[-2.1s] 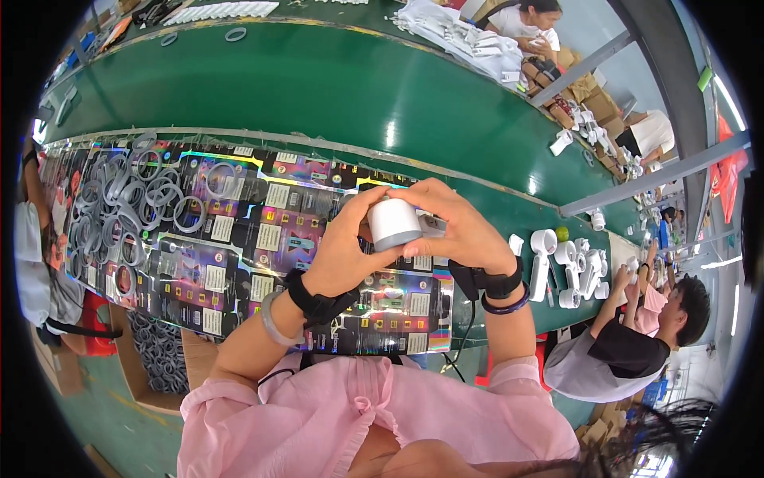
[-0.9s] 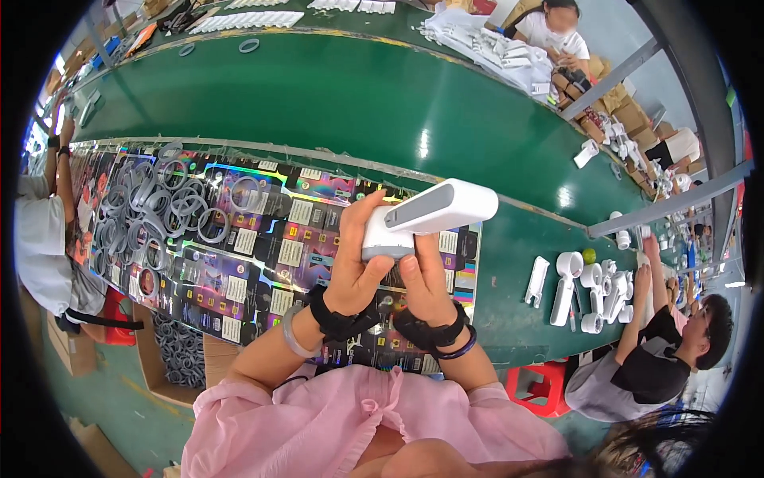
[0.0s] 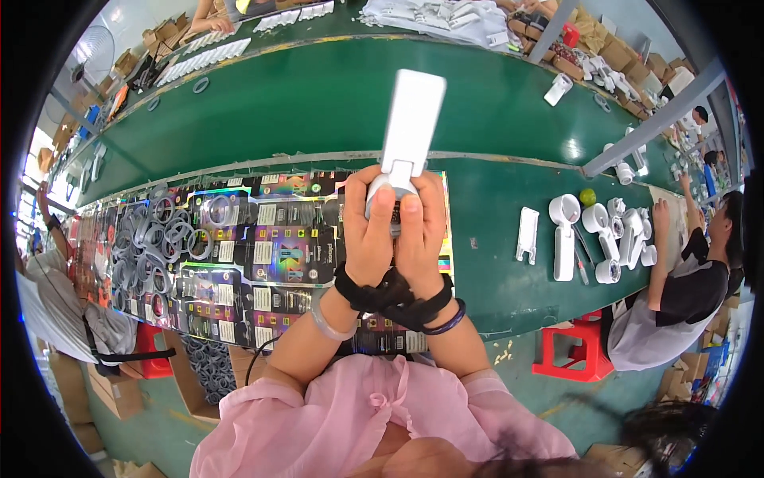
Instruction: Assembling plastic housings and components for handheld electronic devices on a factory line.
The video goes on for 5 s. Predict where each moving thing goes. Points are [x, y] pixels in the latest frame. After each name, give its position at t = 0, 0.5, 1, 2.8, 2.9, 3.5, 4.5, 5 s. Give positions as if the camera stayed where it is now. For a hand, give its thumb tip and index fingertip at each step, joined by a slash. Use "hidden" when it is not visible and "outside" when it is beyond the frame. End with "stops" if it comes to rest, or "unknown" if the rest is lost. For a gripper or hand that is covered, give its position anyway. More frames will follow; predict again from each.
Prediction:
white handheld fan with gray rim: [406, 149] [368, 155] [354, 168] [400, 161] [395, 160] [358, 156] [363, 152] [366, 152]
left hand: [385, 194]/[388, 177] [346, 197]/[355, 178] [365, 183]/[360, 167] [382, 202]/[380, 180] [381, 203]/[379, 181] [352, 196]/[349, 180] [343, 190]/[353, 180] unknown
right hand: [414, 199]/[408, 175] [365, 205]/[371, 182] [354, 212]/[380, 181] [408, 177]/[401, 186] [406, 178]/[399, 186] [374, 196]/[372, 176] [372, 201]/[384, 180] [375, 199]/[378, 178]

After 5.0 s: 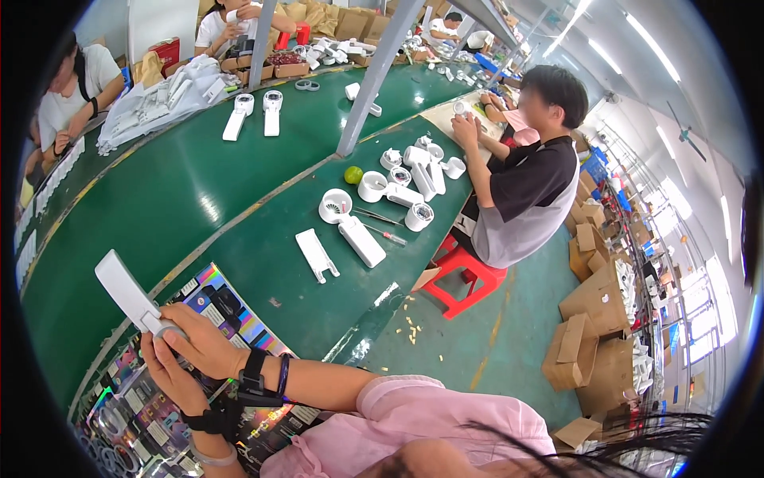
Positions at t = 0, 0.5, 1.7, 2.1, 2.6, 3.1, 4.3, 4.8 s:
white handheld fan with gray rim: [136, 301] [138, 307] [158, 312] [173, 314] [159, 335] [142, 328] [143, 324] [174, 330]
right hand: [169, 335]/[162, 313] [169, 341]/[161, 318] [192, 332]/[165, 315] [201, 329]/[170, 313] [197, 349]/[163, 313] [175, 366]/[154, 316] [180, 333]/[169, 315] [188, 345]/[176, 284]

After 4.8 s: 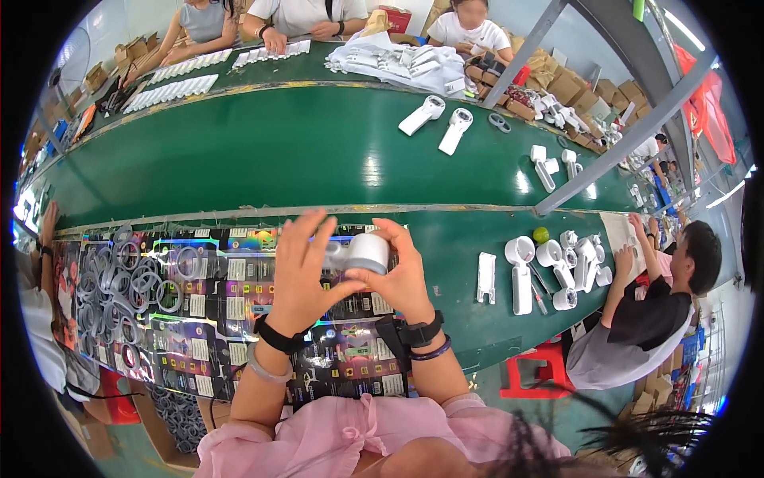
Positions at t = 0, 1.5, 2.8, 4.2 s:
white handheld fan with gray rim: [353, 253] [344, 281] [327, 273] [335, 279]
left hand: [357, 276]/[325, 220] [352, 282]/[348, 254] [311, 259]/[301, 241] [327, 266]/[319, 228]
right hand: [350, 271]/[378, 222] [348, 254]/[341, 244] [332, 260]/[327, 239] [322, 275]/[312, 256]

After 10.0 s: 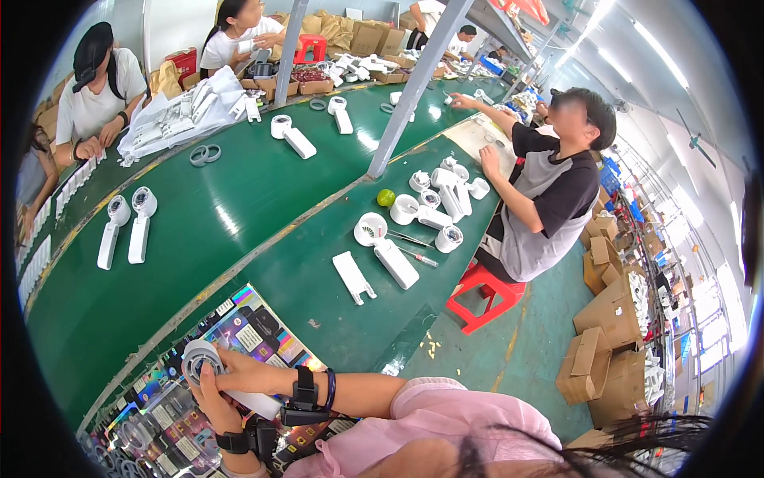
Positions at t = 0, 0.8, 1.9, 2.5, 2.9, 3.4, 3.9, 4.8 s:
white handheld fan with gray rim: [224, 381] [224, 382] [222, 386] [230, 382] [226, 380] [229, 375] [238, 390] [289, 410]
left hand: [201, 366]/[196, 351] [200, 367]/[194, 352] [198, 372]/[191, 355] [198, 365]/[195, 344] [185, 367]/[199, 348] [185, 366]/[186, 335] [196, 360]/[206, 352] [280, 360]/[269, 343]
right hand: [205, 380]/[196, 363] [205, 380]/[196, 363] [205, 384]/[194, 361] [216, 391]/[205, 367] [214, 391]/[206, 364] [218, 336]/[211, 378] [229, 320]/[221, 328] [228, 368]/[228, 368]

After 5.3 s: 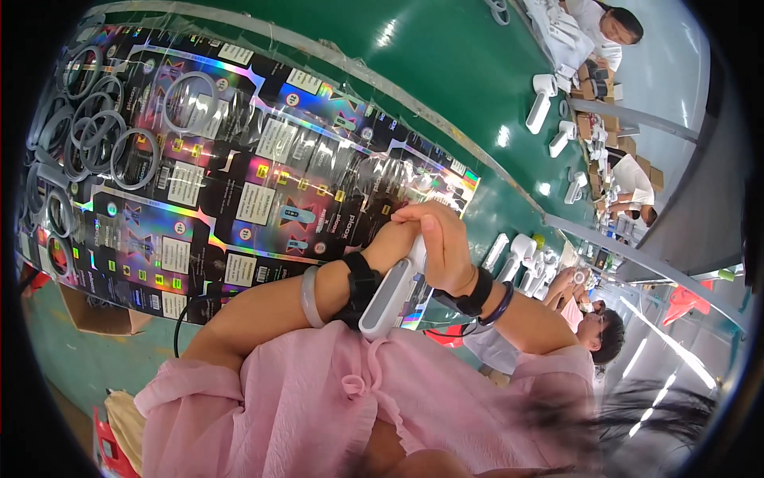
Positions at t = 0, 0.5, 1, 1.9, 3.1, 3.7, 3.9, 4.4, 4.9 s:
white handheld fan with gray rim: [398, 282] [409, 282] [421, 292] [411, 292] [478, 181] outside outside stops
pair of gray plastic rings: [498, 10] [498, 10] [498, 10] [498, 10] [498, 10] [498, 10] [498, 10] outside outside
left hand: [428, 222]/[434, 227] [434, 224]/[443, 228] [429, 219]/[442, 227] [433, 221]/[439, 217] [394, 129]/[392, 101] [407, 151]/[406, 126] [410, 154]/[411, 129] [405, 164]/[415, 148] [398, 164]/[411, 150]
right hand: [428, 219]/[405, 216] [455, 209]/[421, 208] [452, 229]/[436, 206] [446, 236]/[428, 200] [438, 189]/[433, 174] [396, 28]/[422, 45] [440, 33]/[451, 49] outside outside

